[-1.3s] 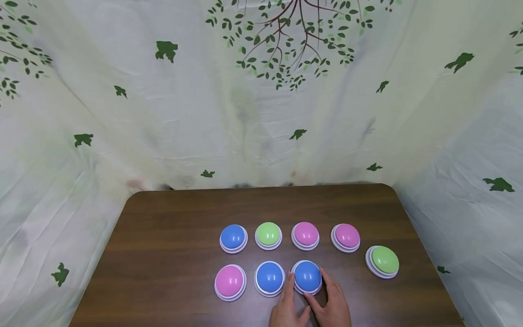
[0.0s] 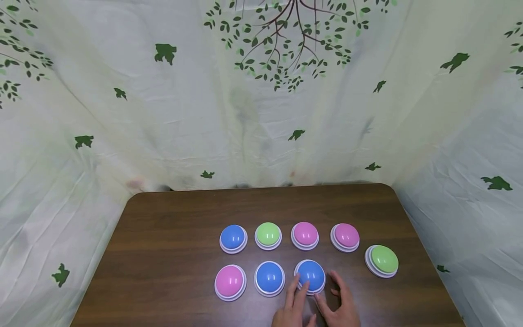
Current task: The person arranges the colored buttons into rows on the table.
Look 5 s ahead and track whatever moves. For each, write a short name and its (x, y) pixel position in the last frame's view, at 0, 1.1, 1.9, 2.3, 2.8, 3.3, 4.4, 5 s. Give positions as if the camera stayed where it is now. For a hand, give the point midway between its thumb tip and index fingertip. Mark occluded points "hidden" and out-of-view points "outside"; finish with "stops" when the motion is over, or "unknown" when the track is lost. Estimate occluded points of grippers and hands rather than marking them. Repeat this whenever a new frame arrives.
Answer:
green button with white base: (382, 261) (384, 261) (366, 273) (352, 277) stops
left hand: (307, 297) (370, 284) (358, 294) (342, 301) (325, 322) (226, 293) (219, 283) (219, 283)
right hand: (320, 282) (384, 266) (365, 278) (351, 282) (350, 281) (350, 282) (345, 277) (345, 277)

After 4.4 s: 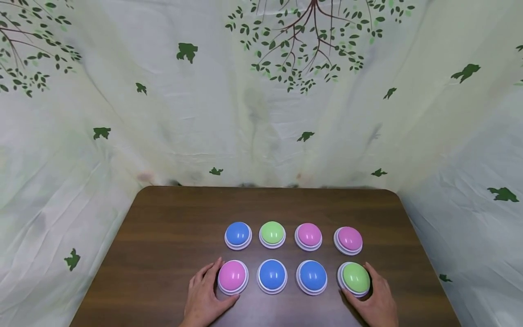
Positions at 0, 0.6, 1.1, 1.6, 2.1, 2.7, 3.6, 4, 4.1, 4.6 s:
left hand: (223, 276) (224, 276) (225, 278) (269, 274) (269, 270) (306, 271) (307, 274) (270, 271) (242, 270) (200, 271)
right hand: (347, 277) (347, 277) (347, 277) (348, 277) (348, 276) (348, 275) (349, 276) (367, 268) (375, 262) (357, 239)

